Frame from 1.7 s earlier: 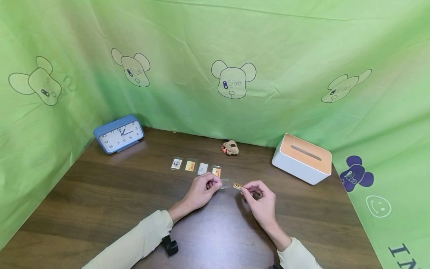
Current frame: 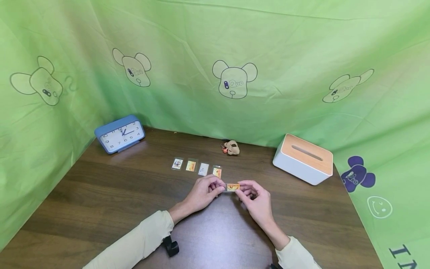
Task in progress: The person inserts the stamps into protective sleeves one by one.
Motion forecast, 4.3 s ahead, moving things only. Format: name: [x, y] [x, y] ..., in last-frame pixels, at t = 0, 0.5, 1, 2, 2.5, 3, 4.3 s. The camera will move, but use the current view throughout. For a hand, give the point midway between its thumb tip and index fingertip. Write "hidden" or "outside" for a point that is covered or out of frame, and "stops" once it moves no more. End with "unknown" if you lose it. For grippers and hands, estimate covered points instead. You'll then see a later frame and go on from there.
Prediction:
clear plastic sleeve: [228, 188] [228, 186] [228, 187] [226, 189] [226, 187] [228, 192] [236, 187]
left hand: [228, 190] [227, 188] [227, 189] [227, 191] [228, 190] [230, 196] [223, 199]

